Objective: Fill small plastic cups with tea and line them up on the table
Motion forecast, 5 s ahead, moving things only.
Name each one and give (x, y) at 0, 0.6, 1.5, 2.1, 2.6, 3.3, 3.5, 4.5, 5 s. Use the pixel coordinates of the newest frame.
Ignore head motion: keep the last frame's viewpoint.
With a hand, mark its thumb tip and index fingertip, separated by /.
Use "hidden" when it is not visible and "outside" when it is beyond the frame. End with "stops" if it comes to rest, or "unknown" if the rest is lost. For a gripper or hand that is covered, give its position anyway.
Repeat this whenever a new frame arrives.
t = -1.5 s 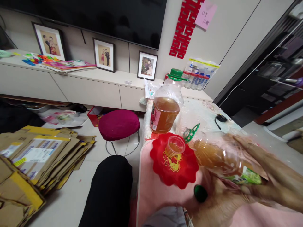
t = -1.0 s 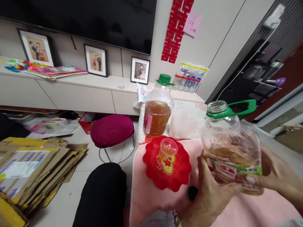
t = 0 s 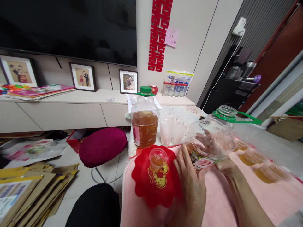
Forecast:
small clear plastic cup: (158, 159) (158, 159) (158, 160) (154, 158) (152, 157) (167, 169) (184, 184) (210, 197) (223, 182)
left hand: (199, 167)/(183, 145) (193, 173)/(184, 153) (168, 166)/(161, 153) (163, 167)/(145, 144) (161, 162)/(145, 144) (181, 180)/(160, 151) (202, 199)/(183, 167) (229, 207)/(209, 177) (217, 208)/(200, 177)
right hand: (219, 166)/(206, 131) (215, 167)/(211, 141) (211, 160)/(211, 151) (209, 160)/(209, 153) (210, 160)/(209, 153) (219, 167)/(217, 168) (225, 179)/(222, 184) (230, 192)/(229, 199) (241, 177)/(240, 184)

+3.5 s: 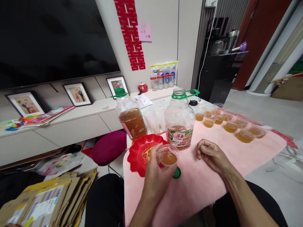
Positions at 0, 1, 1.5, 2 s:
small clear plastic cup: (168, 158) (193, 163) (206, 150) hidden
left hand: (175, 162)/(163, 145) (201, 165)/(189, 149) (195, 169)/(184, 151) (183, 167)/(180, 155)
right hand: (199, 146)/(199, 151) (202, 155)/(204, 160) (216, 142)/(216, 148) unknown

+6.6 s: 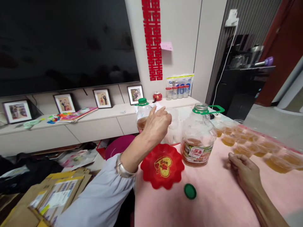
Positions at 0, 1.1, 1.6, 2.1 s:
small clear plastic cup: (172, 119) (161, 154) stops
left hand: (165, 122)/(168, 125) (181, 168)/(173, 144) (206, 161)/(178, 138) unknown
right hand: (228, 154)/(230, 159) (228, 154)/(231, 159) (227, 155)/(227, 157) (210, 155)/(208, 137)

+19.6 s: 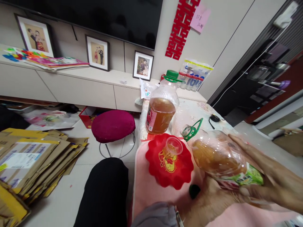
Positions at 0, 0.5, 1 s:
open clear tea jug with green handle: (223, 158) (242, 152) (234, 134)

